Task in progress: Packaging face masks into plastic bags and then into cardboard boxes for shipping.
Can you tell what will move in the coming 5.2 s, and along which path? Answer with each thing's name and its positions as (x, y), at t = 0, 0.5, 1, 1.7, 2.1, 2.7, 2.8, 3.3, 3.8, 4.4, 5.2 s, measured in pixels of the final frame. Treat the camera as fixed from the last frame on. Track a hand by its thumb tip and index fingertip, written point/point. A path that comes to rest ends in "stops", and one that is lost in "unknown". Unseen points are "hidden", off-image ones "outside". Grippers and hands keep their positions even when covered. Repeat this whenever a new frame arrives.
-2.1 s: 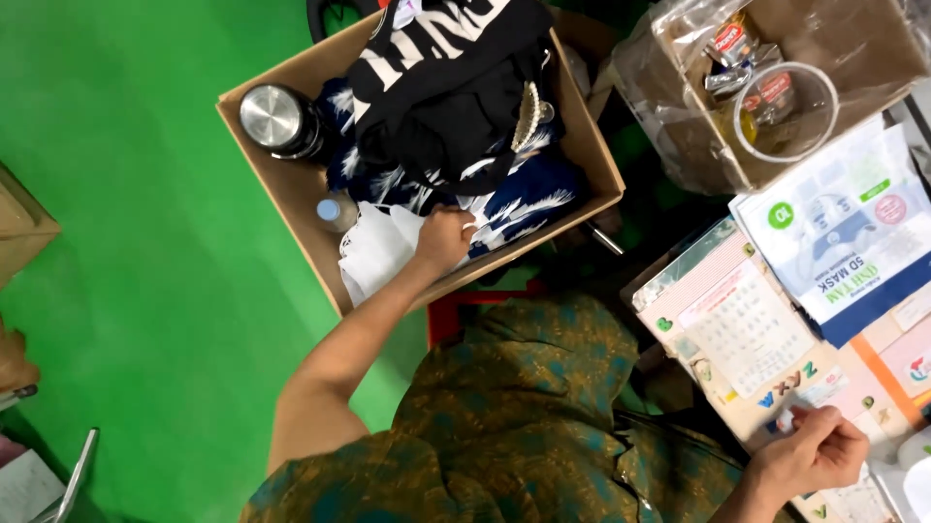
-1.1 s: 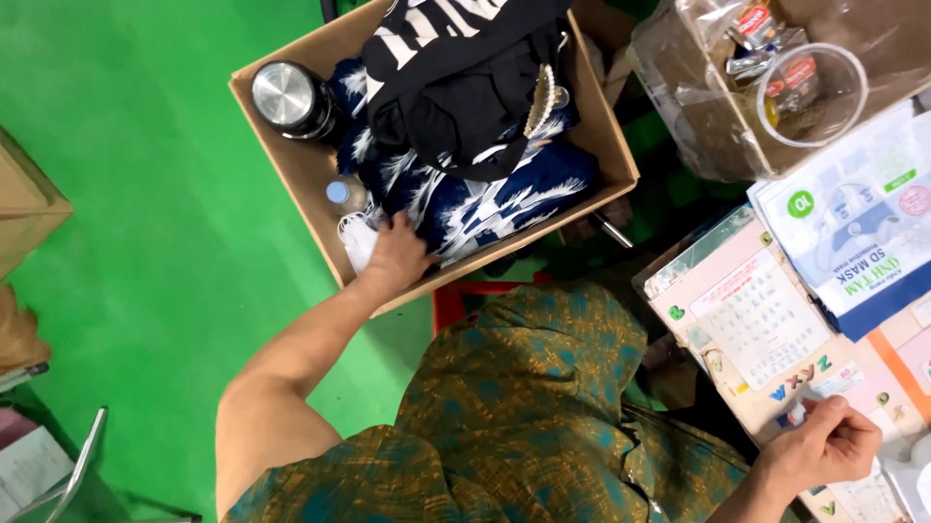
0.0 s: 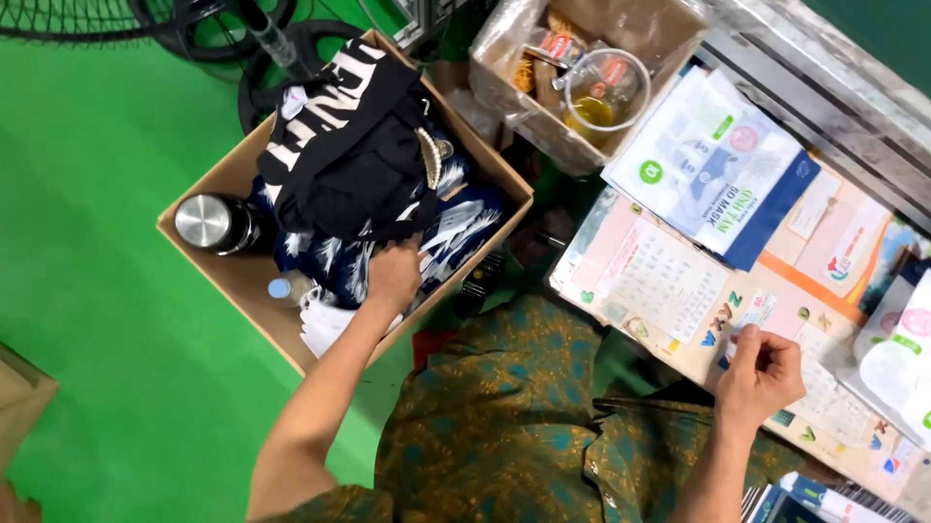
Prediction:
white and blue mask bag: (713, 167) (654, 228) (747, 415) (746, 188) (806, 189) stops
left hand: (421, 253)/(416, 238) (586, 248)/(588, 226) (757, 421)/(792, 361) (767, 232)/(717, 208) (674, 351)/(676, 319) (768, 293)/(770, 285) (822, 256)/(814, 251) (839, 264)/(896, 191) (817, 259)/(873, 226) outside outside
right hand: (756, 327)/(752, 338) (672, 325)/(722, 305) (907, 390)/outside outside (862, 136)/(882, 131) (772, 232)/(778, 230) (755, 291)/(761, 291) (823, 287)/(856, 278) (751, 257)/(809, 228) (850, 299)/(906, 274) outside

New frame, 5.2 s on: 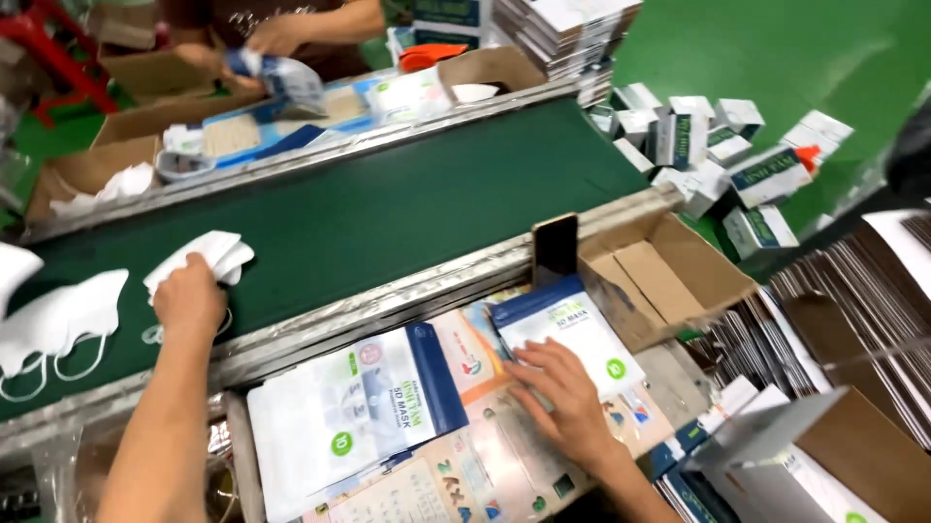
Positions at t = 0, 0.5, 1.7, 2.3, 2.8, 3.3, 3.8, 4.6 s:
white and blue mask bag: (375, 404) (375, 404) (375, 404) (375, 404) (375, 404) (375, 404) (351, 419) (354, 414)
stack of white face masks: (201, 264) (536, 497) (489, 493) (534, 455) (563, 474) (562, 491) (560, 493) (551, 481)
left hand: (215, 287)/(187, 262) (494, 487)/(460, 391) outside/(475, 460) (433, 378)/(421, 370) (421, 363)/(413, 357) (421, 367)/(413, 360) (410, 363)/(407, 354) (408, 371)/(403, 374)
right hand: (515, 390)/(511, 364) (539, 458)/(525, 415) (498, 522)/(496, 455) (512, 449)/(519, 416) (528, 460)/(532, 418) (524, 472)/(526, 429) (523, 477)/(526, 431) (519, 470)/(522, 427)

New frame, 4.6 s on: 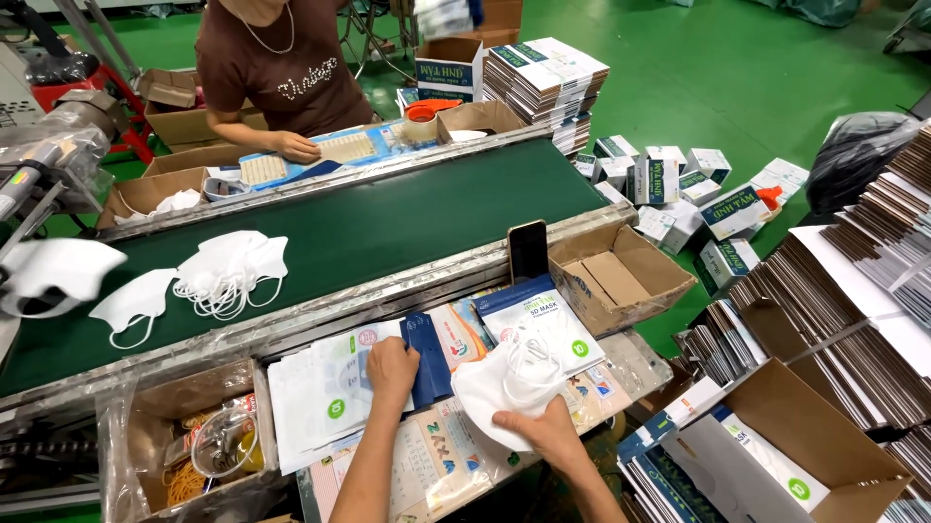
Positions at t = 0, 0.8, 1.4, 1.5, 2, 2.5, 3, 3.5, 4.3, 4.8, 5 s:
white and blue mask bag: (361, 378) (427, 365) (468, 413) (481, 418) (515, 433) (512, 432) (501, 337) (525, 317) stops
stack of white face masks: (509, 385) (505, 351) (476, 375) (493, 378) hidden hidden hidden hidden hidden hidden hidden
stack of white face masks: (134, 302) (134, 302) (134, 302) (134, 302) (134, 302) (134, 302) (134, 302) (134, 302) (134, 302) (209, 269) (225, 261)
left hand: (409, 348)/(405, 352) (465, 366)/(461, 362) (488, 369)/(465, 329) (501, 387)/(490, 349) (532, 422)/(526, 390) (516, 414)/(508, 414) (437, 313)/(427, 293) (362, 249)/(340, 228) (364, 270)/(343, 255) (263, 284)/(204, 252) (246, 278)/(237, 264)
right hand: (497, 415)/(503, 385) (484, 370)/(490, 353) (516, 387)/(498, 361) (527, 393)/(512, 373) (550, 431)/(539, 415) (527, 419)/(538, 412) (511, 355)/(542, 292) (488, 341)/(486, 323) (424, 425)/(432, 416) (413, 425)/(422, 420) (415, 414)/(423, 410)

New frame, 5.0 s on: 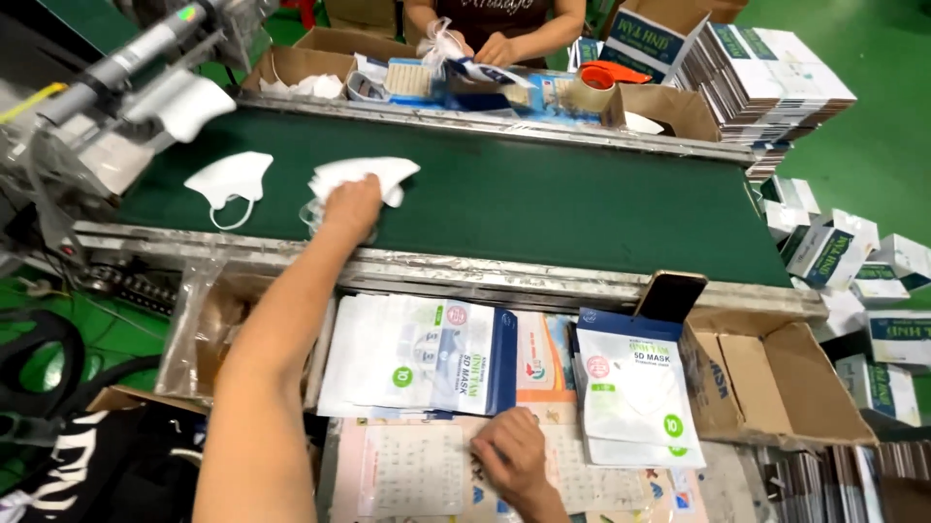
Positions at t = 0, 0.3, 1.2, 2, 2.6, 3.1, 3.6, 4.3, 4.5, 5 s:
stack of white face masks: (361, 183) (490, 309) (542, 478) outside outside (605, 522) (595, 515) (592, 468) (578, 435) (576, 435)
left hand: (370, 201)/(368, 182) (454, 300)/(465, 288) (517, 501)/(512, 455) outside/(486, 459) outside/(508, 461) (511, 393)/(505, 372) (510, 351)/(499, 346) (505, 355)/(500, 352) (509, 363)/(502, 350) (501, 355)/(499, 349)
right hand: (477, 440)/(486, 441) (579, 387)/(617, 334) (547, 462)/(588, 433) (499, 517)/(505, 477) (503, 496)/(532, 431) (559, 515)/(564, 484) (562, 500)/(580, 469) (555, 472)/(580, 435) (546, 453)/(568, 418) (544, 452)/(564, 420)

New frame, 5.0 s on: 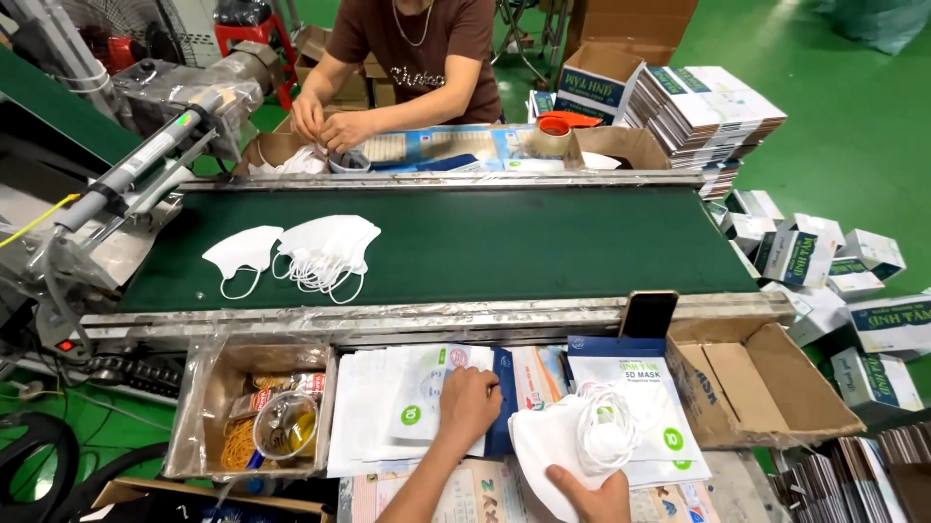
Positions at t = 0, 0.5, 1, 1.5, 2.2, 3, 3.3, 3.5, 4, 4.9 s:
white and blue mask bag: (439, 398) (446, 412) (496, 416) (529, 460) outside outside (557, 517) (548, 445) (612, 389) (623, 402)
stack of white face masks: (575, 443) (577, 447) (614, 435) (600, 436) hidden hidden hidden hidden hidden hidden
stack of white face masks: (327, 250) (327, 250) (327, 250) (327, 250) (327, 250) (327, 250) (327, 250) (327, 250) (326, 242) outside
left hand: (496, 385)/(494, 381) (497, 403)/(494, 403) (498, 405)/(501, 389) (528, 439)/(529, 432) (602, 508)/(599, 446) outside/(581, 509) (542, 470)/(540, 474) (498, 396)/(511, 396) (372, 270)/(334, 217) (446, 460)/(464, 405)
right hand: (553, 473)/(567, 440) (558, 479)/(566, 454) (578, 450)/(591, 420) (562, 453)/(576, 425) (616, 502)/(611, 480) outside/(610, 504) (590, 517)/(618, 483) (560, 492)/(634, 417) (625, 400)/(626, 367) (658, 510)/(647, 443)

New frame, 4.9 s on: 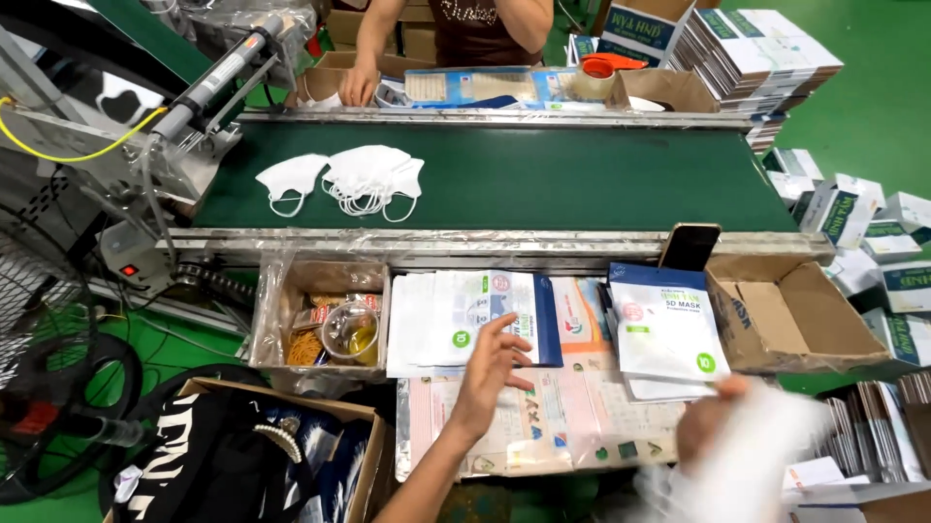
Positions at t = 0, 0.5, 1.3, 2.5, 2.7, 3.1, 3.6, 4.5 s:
white and blue mask bag: (487, 317) (487, 317) (487, 317) (487, 317) (487, 317) (491, 328) (494, 328) (573, 381)
stack of white face masks: (742, 458) (580, 366) (567, 436) (652, 396) (661, 410) (669, 412) (651, 398) (634, 368)
left hand: (515, 359)/(525, 321) (562, 417)/(551, 380) (562, 458)/(552, 392) (551, 313)/(543, 309) (548, 317)/(542, 314) (541, 308)/(538, 308) (535, 312)/(536, 312) (560, 350)/(564, 345)
right hand: (699, 417)/(692, 363) (591, 393)/(631, 366) (553, 442)/(570, 389) (619, 413)/(639, 387) (626, 428)/(644, 403) (624, 430)/(641, 405) (613, 416)/(631, 389) (595, 374)/(608, 355)

